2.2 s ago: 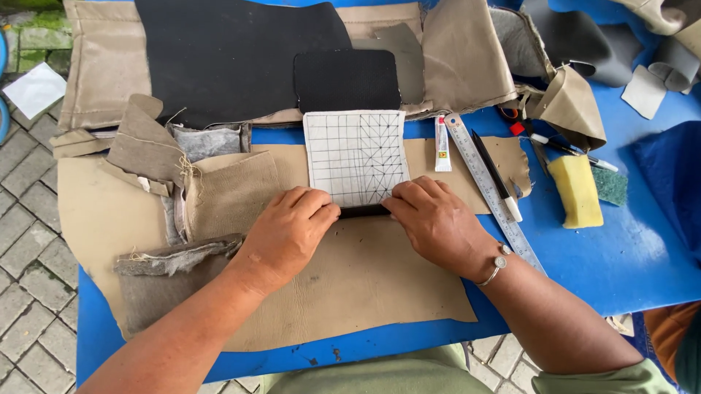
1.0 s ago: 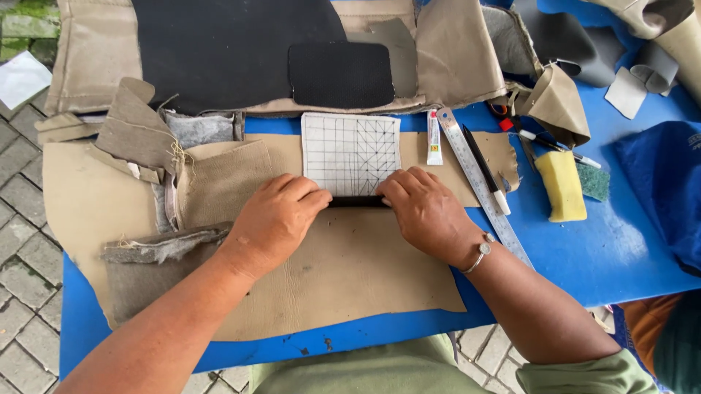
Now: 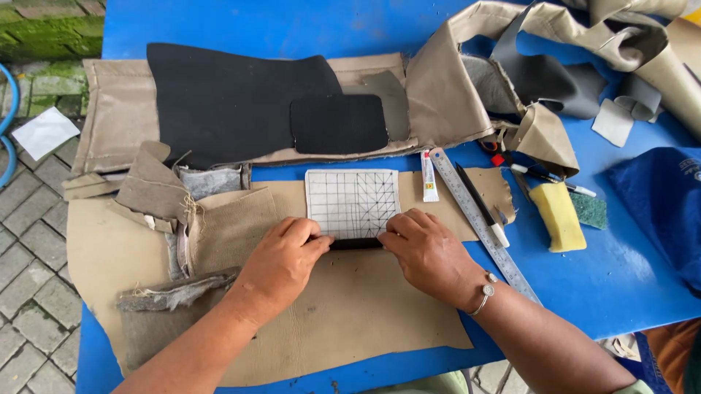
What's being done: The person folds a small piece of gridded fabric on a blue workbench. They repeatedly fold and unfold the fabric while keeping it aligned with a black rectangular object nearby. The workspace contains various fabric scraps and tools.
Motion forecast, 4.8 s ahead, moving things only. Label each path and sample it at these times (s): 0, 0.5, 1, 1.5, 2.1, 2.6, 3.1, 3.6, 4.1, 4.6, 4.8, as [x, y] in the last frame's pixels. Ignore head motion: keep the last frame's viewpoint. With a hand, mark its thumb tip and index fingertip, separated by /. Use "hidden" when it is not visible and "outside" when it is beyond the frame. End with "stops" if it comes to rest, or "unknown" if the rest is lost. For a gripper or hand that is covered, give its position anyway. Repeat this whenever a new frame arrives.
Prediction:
gridded fabric piece with black reverse: [353, 207] [353, 206] [351, 213] [351, 208] [351, 211] [342, 208] [343, 204] [346, 214] [347, 228] [351, 236] [352, 235]
left hand: [320, 249]/[324, 244] [327, 248]/[328, 239] [326, 254]/[327, 245] [322, 245]/[330, 234] [332, 252]/[337, 238] [333, 263]/[337, 262] [335, 254]/[343, 250] [334, 278]/[337, 260] [332, 307]/[330, 286] [348, 323]/[337, 312] [344, 312]/[338, 305]
right hand: [383, 243]/[390, 245] [383, 239]/[381, 233] [388, 242]/[385, 239] [389, 235]/[385, 231] [384, 240]/[380, 234] [375, 248]/[377, 239] [372, 246]/[370, 239] [371, 270]/[366, 254] [367, 303]/[365, 282] [383, 314]/[376, 295] [387, 305]/[381, 297]

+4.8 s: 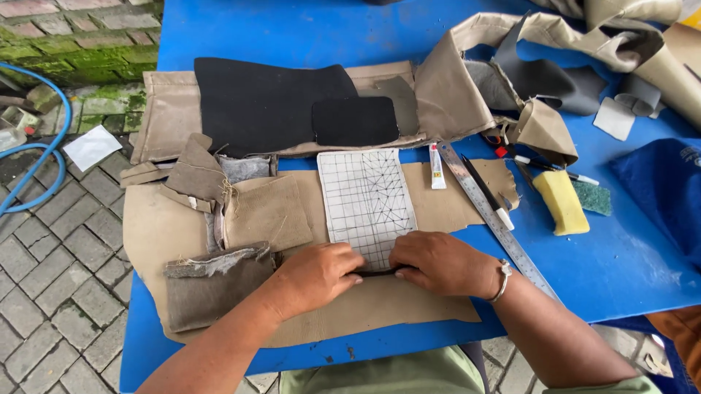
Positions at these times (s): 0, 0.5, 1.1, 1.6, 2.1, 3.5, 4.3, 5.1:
left hand: [360, 278]/[355, 274] [358, 289]/[346, 278] [352, 287]/[344, 275] [353, 285]/[341, 280] [354, 279]/[344, 274] [347, 268]/[343, 266] [353, 268]/[344, 261] [347, 261]/[342, 256]
right hand: [399, 272]/[394, 266] [396, 271]/[394, 270] [396, 269]/[390, 268] [396, 276]/[392, 272] [397, 269]/[393, 269] [397, 258]/[398, 258] [397, 255]/[398, 255] [397, 251]/[399, 250]

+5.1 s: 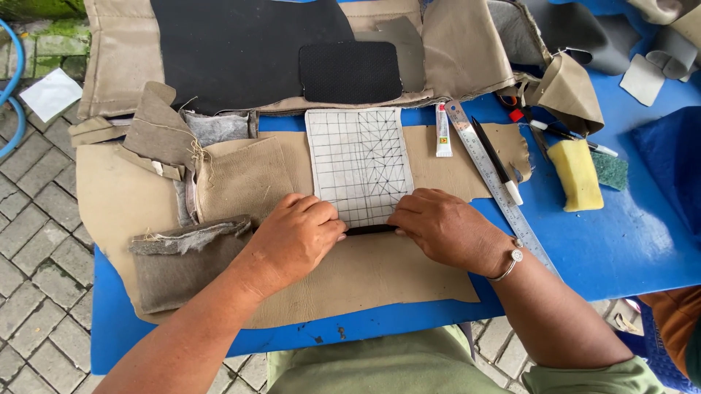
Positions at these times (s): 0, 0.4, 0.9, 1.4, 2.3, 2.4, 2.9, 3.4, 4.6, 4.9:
left hand: [339, 238]/[334, 232] [338, 234]/[334, 226] [339, 232]/[332, 227] [335, 232]/[331, 229] [336, 233]/[332, 229] [337, 238]/[333, 230] [335, 230]/[330, 226] [335, 226]/[329, 222] stops
right hand: [395, 229]/[398, 228] [394, 225]/[401, 223] [396, 228]/[400, 218] [395, 223]/[402, 222] [394, 228]/[401, 224] [396, 227]/[402, 225] [395, 221]/[403, 224] [392, 221]/[400, 216] [400, 217]/[406, 216] [401, 214]/[407, 213]

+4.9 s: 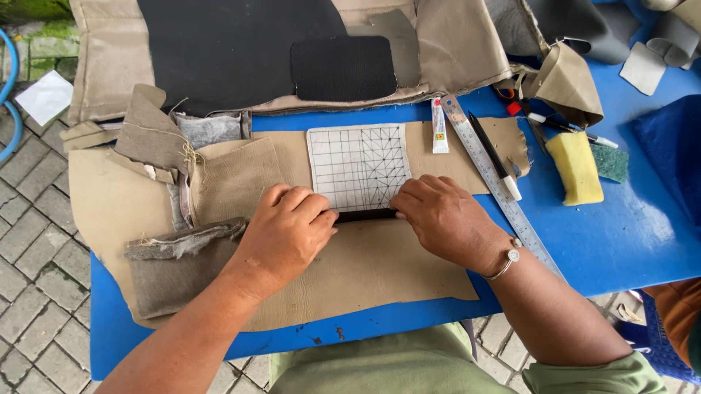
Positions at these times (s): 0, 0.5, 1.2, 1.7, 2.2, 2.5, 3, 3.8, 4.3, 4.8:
left hand: [333, 224]/[326, 220] [330, 217]/[328, 212] [341, 218]/[347, 210] [338, 214]/[344, 208] [336, 220]/[344, 214] [334, 218]/[340, 214] [334, 214]/[337, 208] [334, 206]/[337, 199] [341, 210]/[336, 199] [334, 207]/[340, 197]
right hand: [397, 213]/[404, 212] [384, 215]/[388, 209] [387, 207]/[385, 202] [387, 207]/[385, 202] [386, 209]/[391, 207] [385, 206]/[391, 205] [384, 208]/[385, 195] [378, 204]/[373, 194] [373, 207]/[373, 196] [376, 203]/[376, 199]

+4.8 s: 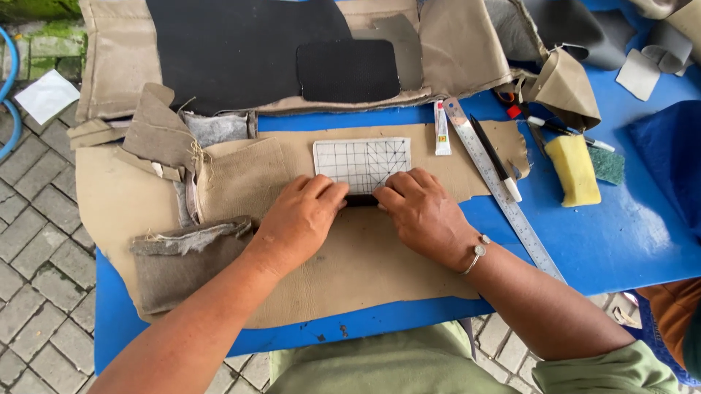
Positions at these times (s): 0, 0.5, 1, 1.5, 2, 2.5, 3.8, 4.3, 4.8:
gridded fabric piece with black reverse: [363, 172] [364, 171] [366, 177] [366, 174] [366, 172] [366, 169] [373, 170] [371, 189] [373, 198]
left hand: [339, 205]/[345, 195] [339, 206]/[339, 202] [345, 215]/[343, 209] [359, 222]/[367, 210] [354, 220]/[360, 208] [349, 214]/[357, 200] [364, 182]/[353, 156] [336, 169]/[334, 169] [338, 171]/[339, 165]
right hand: [381, 201]/[381, 197] [387, 201]/[383, 196] [392, 202]/[388, 202] [392, 199]/[389, 198] [390, 202]/[383, 198] [389, 202]/[380, 187] [401, 155]/[391, 146] [406, 159]/[397, 163] [394, 165]/[391, 158]

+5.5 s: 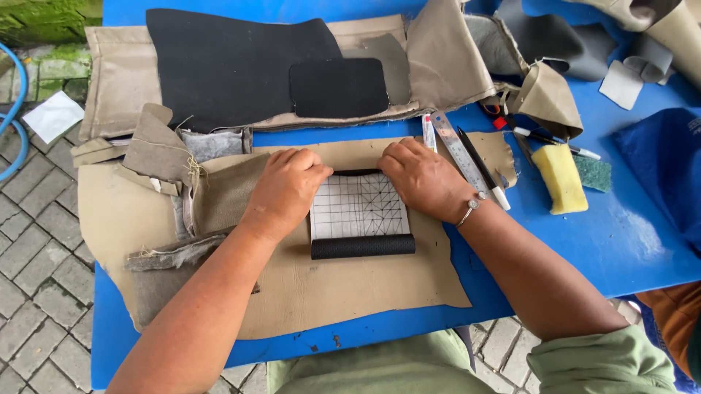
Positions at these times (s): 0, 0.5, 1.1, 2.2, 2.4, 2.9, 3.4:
left hand: [325, 176]/[321, 177] [324, 187]/[317, 192] [326, 184]/[326, 178] [318, 181]/[327, 175] [321, 183]/[325, 172] [317, 180]/[321, 186] [305, 195]/[325, 187]
right hand: [388, 165]/[386, 168] [389, 180]/[386, 185] [381, 177]/[384, 169] [382, 170]/[378, 165] [380, 172]/[378, 169] [380, 173]/[379, 176] [380, 187]/[380, 189]

